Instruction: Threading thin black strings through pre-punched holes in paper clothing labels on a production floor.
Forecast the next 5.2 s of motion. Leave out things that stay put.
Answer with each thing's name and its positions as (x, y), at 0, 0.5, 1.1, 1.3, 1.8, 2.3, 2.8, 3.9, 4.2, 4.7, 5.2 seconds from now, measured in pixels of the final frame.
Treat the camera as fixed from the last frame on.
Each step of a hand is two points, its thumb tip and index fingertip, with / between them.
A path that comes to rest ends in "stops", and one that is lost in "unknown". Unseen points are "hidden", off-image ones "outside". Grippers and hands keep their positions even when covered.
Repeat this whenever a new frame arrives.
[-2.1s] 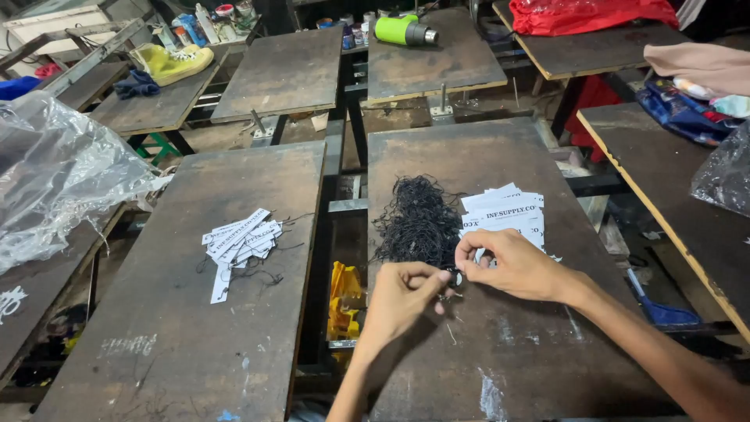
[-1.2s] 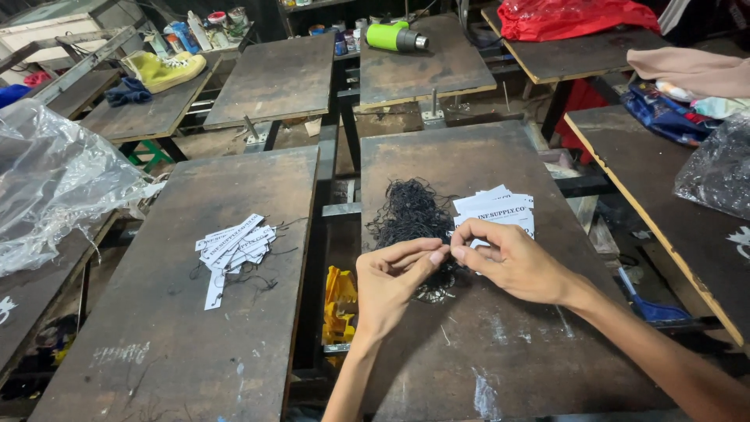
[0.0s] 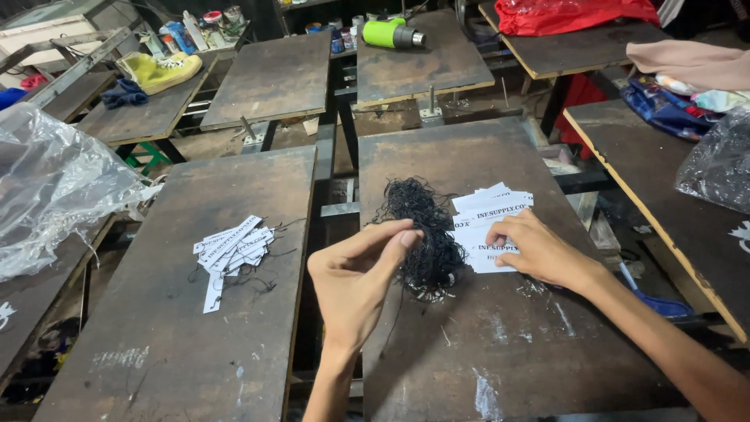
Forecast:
white printed paper label: (497, 244) (500, 246) (502, 245) (482, 259) (475, 266) (475, 262) (473, 262) (463, 272) (457, 268) (447, 263) (393, 239)
thin black string: (420, 232) (429, 248) (441, 260) (446, 263) (442, 265) (444, 264) (443, 262) (439, 260) (445, 243) (456, 230) (369, 240)
left hand: (420, 233)/(414, 217) (429, 252)/(429, 241) (438, 267)/(439, 256) (442, 270)/(448, 260) (441, 274)/(449, 261) (438, 276)/(448, 260) (445, 281)/(444, 257) (431, 270)/(434, 267) (422, 269)/(427, 265) (412, 259)/(417, 258) (370, 241)/(373, 236)
right hand: (496, 263)/(493, 249) (497, 252)/(493, 241) (487, 244)/(483, 236) (466, 259)/(462, 249) (453, 266)/(450, 255) (457, 261)/(450, 251) (457, 260)/(448, 250) (449, 258)/(447, 254) (470, 241)/(468, 239) (495, 214)/(496, 209) (500, 222)/(494, 221)

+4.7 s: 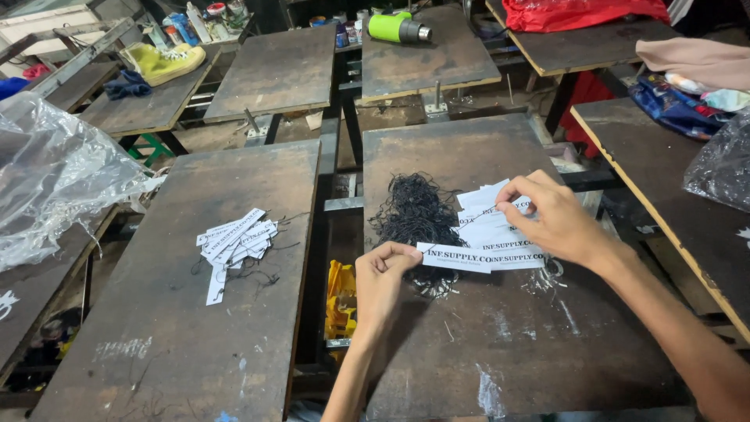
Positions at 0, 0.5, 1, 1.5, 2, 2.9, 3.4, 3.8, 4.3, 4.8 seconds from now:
white printed paper label: (455, 258) (402, 233) (214, 234) (228, 239) stops
white printed paper label: hidden hidden hidden hidden hidden hidden (500, 256) (498, 248) (494, 238) (450, 275)
thin black string: (462, 226) (374, 234) (196, 236) hidden hidden hidden hidden hidden hidden hidden
thin black string: hidden hidden hidden hidden (423, 297) (442, 257) (432, 248) (434, 253) (410, 246) (389, 244)
left hand: (417, 254)/(421, 253) (375, 236)/(378, 230) (190, 240)/(187, 237) (247, 239)/(249, 237) (361, 256)/(364, 251) (446, 264)/(444, 253) (429, 248)/(431, 236) (428, 253)/(432, 247) (408, 247)/(412, 247) (385, 249)/(390, 247)
right hand: (501, 211)/(502, 206) (506, 219)/(500, 218) (504, 249)/(502, 250) (485, 263)/(490, 261) (425, 305)/(427, 305) (445, 257)/(444, 258) (497, 263)/(494, 252) (494, 249)/(497, 246) (484, 237)/(487, 236) (439, 273)/(408, 256)

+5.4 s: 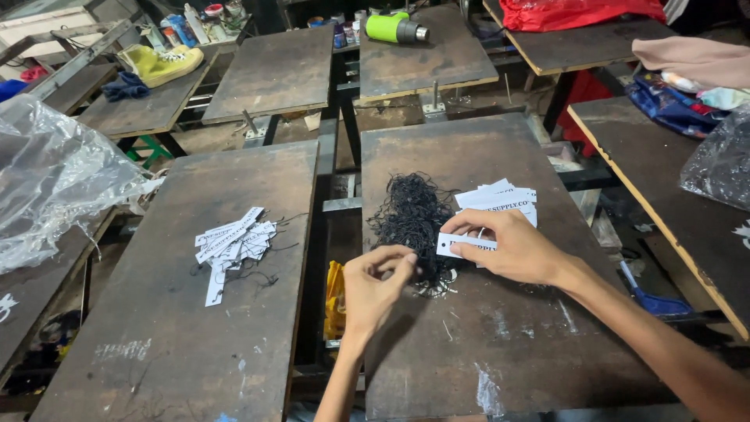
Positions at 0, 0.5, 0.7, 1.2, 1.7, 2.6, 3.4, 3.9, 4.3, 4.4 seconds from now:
white printed paper label: (470, 247) (469, 254) (469, 255) (469, 255) (468, 256) (450, 251) (431, 246) (365, 221) (268, 201) (247, 208)
thin black string: (416, 258) (434, 255) (435, 255) (440, 254) (438, 256) (457, 217) (406, 240) (336, 227) (243, 214) (224, 220)
left hand: (418, 260)/(420, 251) (439, 262)/(445, 254) (440, 262)/(443, 250) (435, 263)/(439, 256) (433, 264)/(438, 262) (410, 254)/(414, 248) (392, 247)/(399, 243) (340, 223)/(341, 221) (241, 213)/(252, 216) (219, 219)/(227, 221)
right hand: (453, 247)/(444, 233) (448, 254)/(437, 240) (448, 255)/(437, 243) (448, 252)/(438, 244) (446, 255)/(445, 256) (501, 194)/(498, 193) (513, 199)/(512, 198) (485, 236)/(480, 235) (485, 238)/(485, 243) (485, 239)/(484, 243)

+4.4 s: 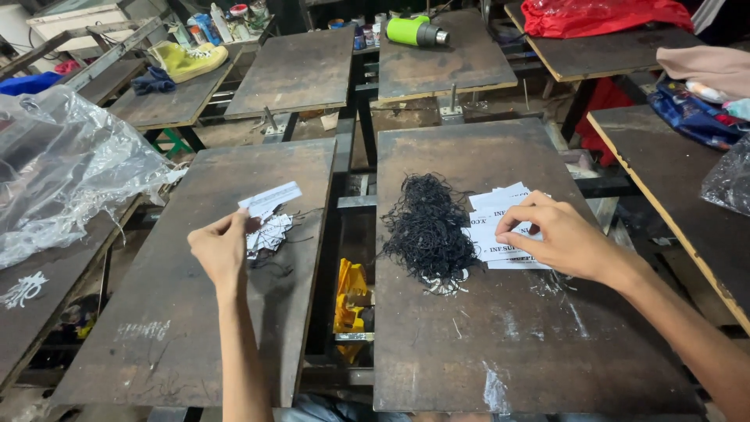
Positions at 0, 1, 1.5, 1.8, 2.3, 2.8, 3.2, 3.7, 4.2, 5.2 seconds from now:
white printed paper label: (270, 199) (261, 228) (267, 231) stops
white printed paper label: hidden hidden hidden hidden hidden hidden (511, 244) (506, 243) (459, 257) (475, 240)
thin black string: hidden hidden (423, 289) (424, 284) (442, 238) (462, 242) (449, 229) (440, 219) (432, 217) (443, 238)
left hand: (242, 209)/(249, 211) (241, 229)/(242, 229) (334, 222)/(337, 221) (388, 239)/(394, 236) (442, 246)/(449, 229) (458, 247)/(458, 238) (448, 226)/(450, 218) (437, 218)/(438, 207) (428, 221)/(428, 210) (442, 241)/(448, 232)
right hand: (500, 240)/(499, 244) (464, 277)/(464, 282) (425, 293)/(437, 296) (426, 287)/(434, 286) (449, 241)/(450, 242) (479, 230)/(477, 232) (496, 256)/(497, 249) (489, 242)/(488, 240) (443, 255)/(431, 247) (458, 234)/(456, 228)

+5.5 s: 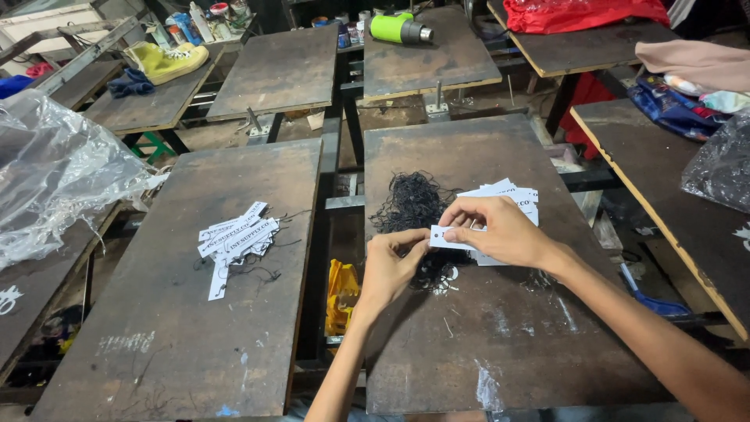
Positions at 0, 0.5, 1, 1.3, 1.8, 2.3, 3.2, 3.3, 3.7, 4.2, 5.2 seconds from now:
white printed paper label: (463, 238) (464, 238) (462, 240) (461, 240) (451, 233) (433, 226) (366, 205) (336, 197) (238, 209) (240, 236) (248, 237)
thin black string: (434, 237) (437, 237) (433, 236) (435, 237) (447, 208) (465, 185) (336, 212) (307, 208) (216, 223) (210, 247) hidden
left hand: (433, 241)/(438, 231) (435, 248)/(439, 233) (436, 239)/(441, 235) (435, 241)/(439, 237) (418, 237)/(420, 233) (399, 234)/(402, 230) (338, 211)/(341, 209) (314, 207)/(317, 206) (218, 223)/(222, 221) (206, 244)/(204, 244) (387, 254)/(383, 250)
right hand: (442, 232)/(441, 227) (447, 233)/(440, 227) (443, 236)/(430, 233) (440, 239)/(441, 239) (481, 194)/(483, 190) (522, 152)/(520, 153) (469, 225)/(464, 224) (469, 225)/(465, 222) (469, 225)/(464, 224) (460, 235)/(456, 234) (423, 268)/(427, 272)

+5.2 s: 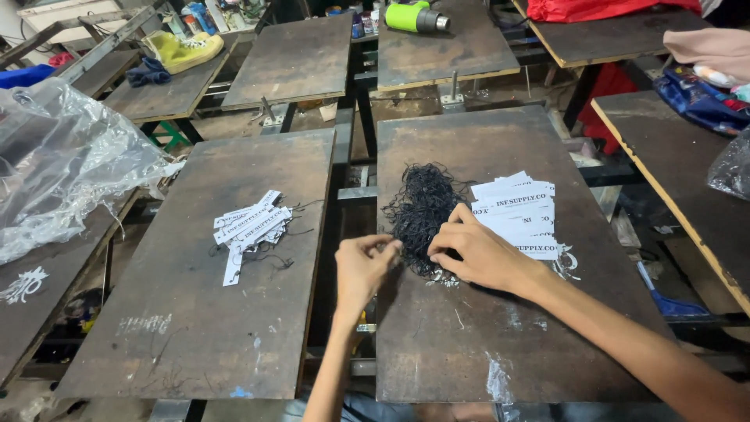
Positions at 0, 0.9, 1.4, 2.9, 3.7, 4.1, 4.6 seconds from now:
thin black string: (430, 257) (454, 239) (446, 239) (445, 247) (436, 237) (431, 209) (437, 216)
left hand: (399, 246)/(395, 242) (417, 247)/(421, 245) (432, 251)/(436, 247) (435, 211)/(439, 208) (422, 194)/(422, 194) (431, 206)/(432, 204) (435, 216)/(436, 214)
right hand: (435, 260)/(439, 264) (460, 241)/(458, 241) (458, 234)/(459, 237) (457, 293)/(461, 295) (461, 293)/(456, 294) (509, 211)/(504, 203) (510, 211)/(511, 205)

